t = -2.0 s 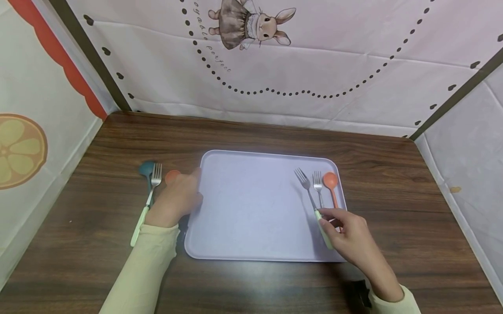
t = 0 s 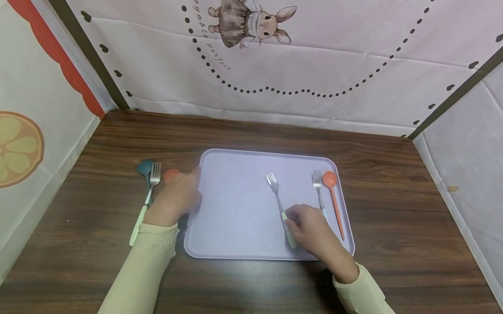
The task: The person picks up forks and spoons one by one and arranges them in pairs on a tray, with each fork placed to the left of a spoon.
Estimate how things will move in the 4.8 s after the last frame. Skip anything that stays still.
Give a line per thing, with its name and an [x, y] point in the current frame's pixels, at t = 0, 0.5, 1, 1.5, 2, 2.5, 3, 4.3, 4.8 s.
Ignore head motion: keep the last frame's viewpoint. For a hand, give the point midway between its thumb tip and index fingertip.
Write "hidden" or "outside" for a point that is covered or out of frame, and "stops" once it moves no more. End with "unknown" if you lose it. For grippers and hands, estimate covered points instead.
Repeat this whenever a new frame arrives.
fork with light green handle: [281, 210] [280, 210] [273, 210] stops
right hand: [276, 217] [276, 231] [265, 229] [259, 233] [261, 229] [278, 215] [293, 206] [319, 195] [324, 196]

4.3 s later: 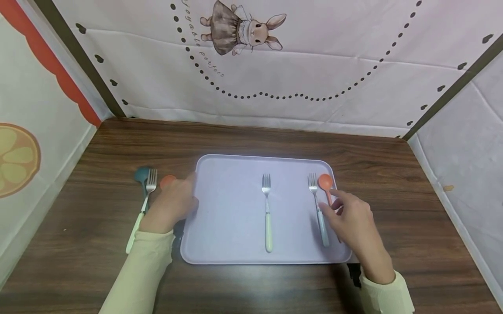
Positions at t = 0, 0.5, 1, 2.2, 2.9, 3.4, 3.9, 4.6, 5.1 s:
coral pink spoon: [167, 181] [167, 181] [167, 181] [167, 181] [167, 181] [167, 181] [167, 181] [166, 209] [168, 208]
left hand: [183, 183] [183, 184] [182, 185] [181, 196] [170, 189] [158, 193] [159, 204] [159, 212] [161, 211]
right hand: [314, 198] [320, 198] [321, 199] [331, 204] stops

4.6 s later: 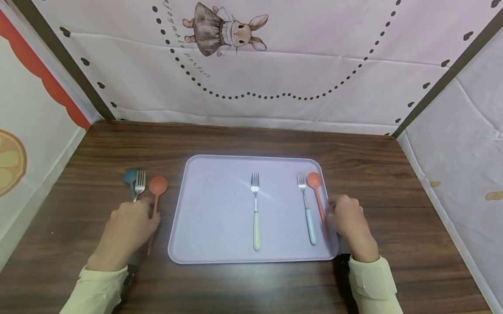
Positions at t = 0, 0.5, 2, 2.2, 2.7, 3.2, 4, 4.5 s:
coral pink spoon: [155, 210] [158, 210] [185, 212] [188, 211] [197, 212] [202, 213] [213, 215] [223, 215]
left hand: [146, 212] [148, 212] [168, 206] [172, 207] [179, 209] [183, 209] [194, 211] [204, 210]

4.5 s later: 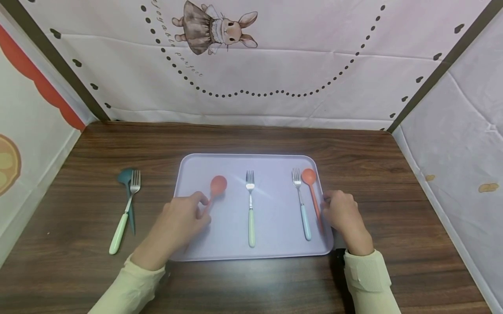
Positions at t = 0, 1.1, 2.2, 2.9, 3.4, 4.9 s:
coral pink spoon: [205, 209] [220, 211] [233, 210] [241, 210] [247, 208] [265, 216]
left hand: [198, 208] [213, 208] [224, 207] [233, 206] [236, 209] [258, 204]

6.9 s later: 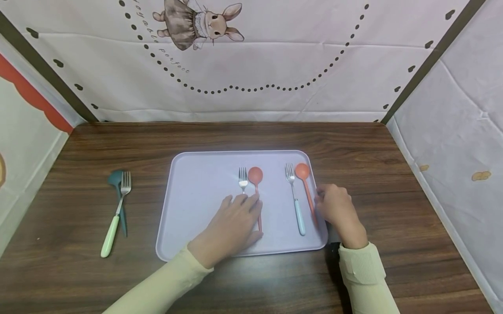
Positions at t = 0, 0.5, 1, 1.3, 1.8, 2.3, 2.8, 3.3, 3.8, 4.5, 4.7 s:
left hand: [250, 216] [244, 216] [231, 211] [221, 208] [211, 203] [201, 202] [192, 199] [181, 199] [169, 201] [150, 206] [143, 208]

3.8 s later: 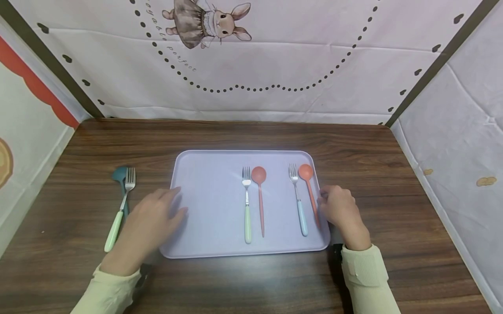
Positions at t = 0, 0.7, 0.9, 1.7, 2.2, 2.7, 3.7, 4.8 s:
fork with light green handle: [122, 208] [122, 208] [122, 208] [122, 208] [122, 210] [126, 210] [147, 210] [163, 206]
dark teal spoon: [125, 199] [125, 199] [125, 199] [125, 199] [125, 199] [128, 199] [148, 198] [148, 197]
left hand: [174, 198] [155, 202] [148, 204] [123, 210] [112, 225] [113, 223] [134, 217] [146, 212]

